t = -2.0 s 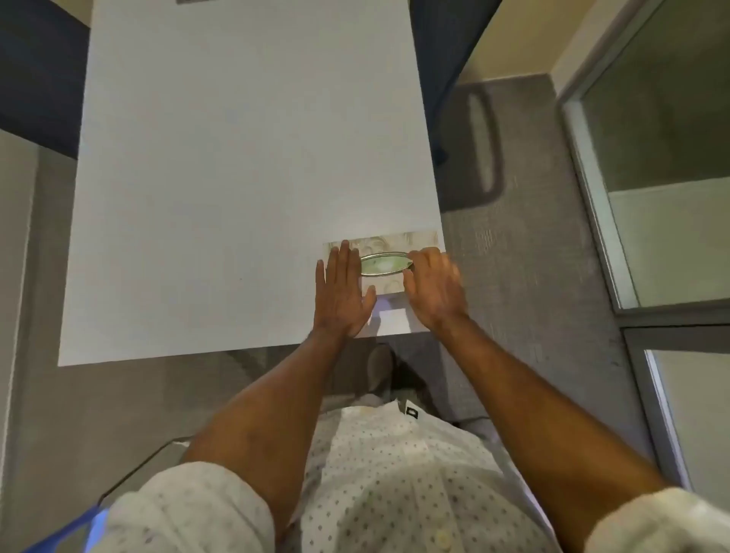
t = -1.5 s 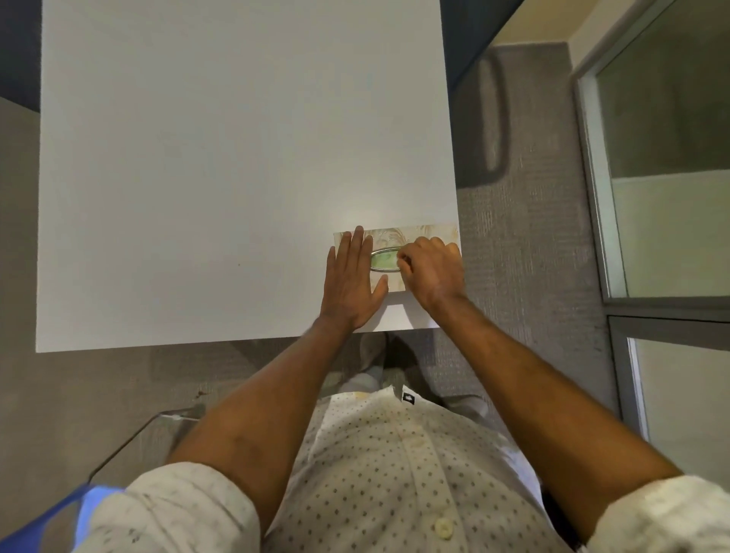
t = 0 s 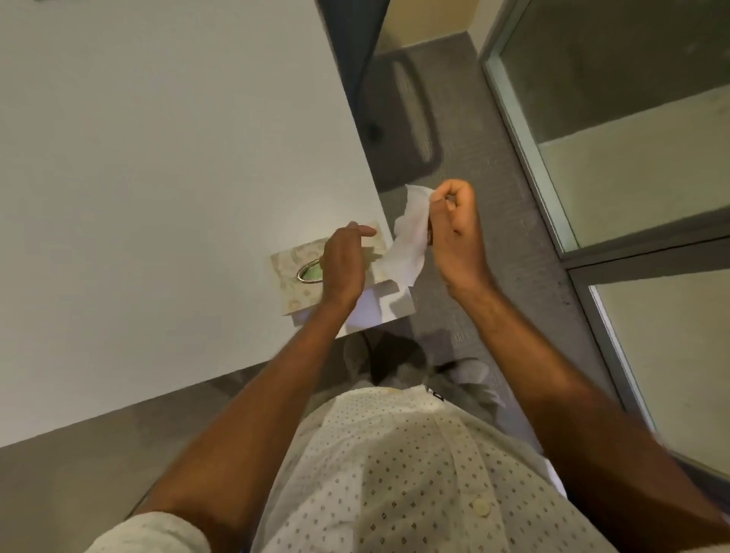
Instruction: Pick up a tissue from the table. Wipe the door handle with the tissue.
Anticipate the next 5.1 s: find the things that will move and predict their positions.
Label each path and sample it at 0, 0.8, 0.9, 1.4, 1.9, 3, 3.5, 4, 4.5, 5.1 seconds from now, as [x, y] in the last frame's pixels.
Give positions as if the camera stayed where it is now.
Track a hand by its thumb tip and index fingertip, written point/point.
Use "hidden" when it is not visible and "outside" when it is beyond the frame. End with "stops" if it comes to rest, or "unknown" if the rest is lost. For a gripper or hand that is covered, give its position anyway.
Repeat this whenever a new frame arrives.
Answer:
white tissue: [408, 237] outside outside outside outside outside outside outside outside outside
left hand: [359, 225]/[378, 238] outside outside outside outside outside outside outside outside outside
right hand: [436, 198]/[434, 198] outside outside outside outside outside outside outside outside outside

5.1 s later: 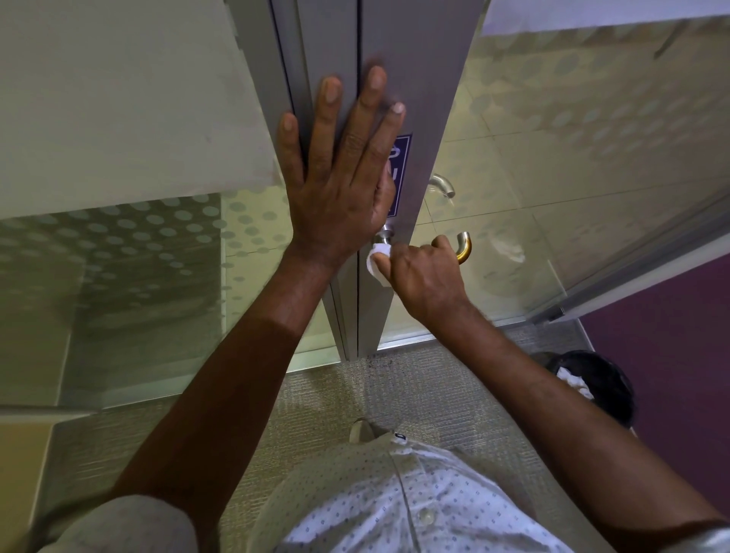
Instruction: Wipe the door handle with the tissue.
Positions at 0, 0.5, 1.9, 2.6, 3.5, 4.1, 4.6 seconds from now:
white tissue: [380, 262] [384, 269] [399, 277] hidden hidden [435, 274] [440, 271]
right hand: [379, 249]/[399, 262] [383, 260]/[409, 266] [399, 273]/[418, 262] [432, 272]/[414, 260] [428, 266]/[426, 266] [439, 263]/[434, 260] [445, 256]/[439, 253]

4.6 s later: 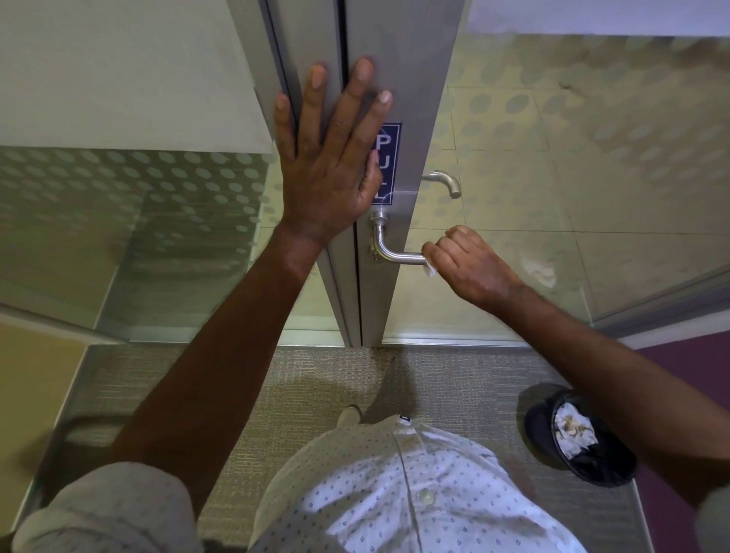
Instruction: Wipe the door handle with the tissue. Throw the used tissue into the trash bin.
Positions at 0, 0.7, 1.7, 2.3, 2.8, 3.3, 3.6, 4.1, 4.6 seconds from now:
white tissue: [430, 268] [438, 268] [439, 246] [440, 250] [414, 262] [466, 316] [544, 355] [703, 448] [686, 449]
left hand: [367, 141]/[363, 87] [365, 136]/[359, 82] [362, 141]/[362, 88] [366, 142]/[366, 88] [369, 143]/[370, 90] [444, 203]/[454, 146] [571, 308]/[599, 277] [649, 408]/[665, 390] [627, 423]/[636, 406]
right hand: [437, 254]/[432, 250] [442, 255]/[437, 253] [459, 240]/[445, 236] [453, 244]/[454, 252] [449, 264]/[413, 249] [497, 307]/[463, 302] [564, 363]/[553, 349] [701, 442]/[698, 442] [703, 469]/[693, 458]

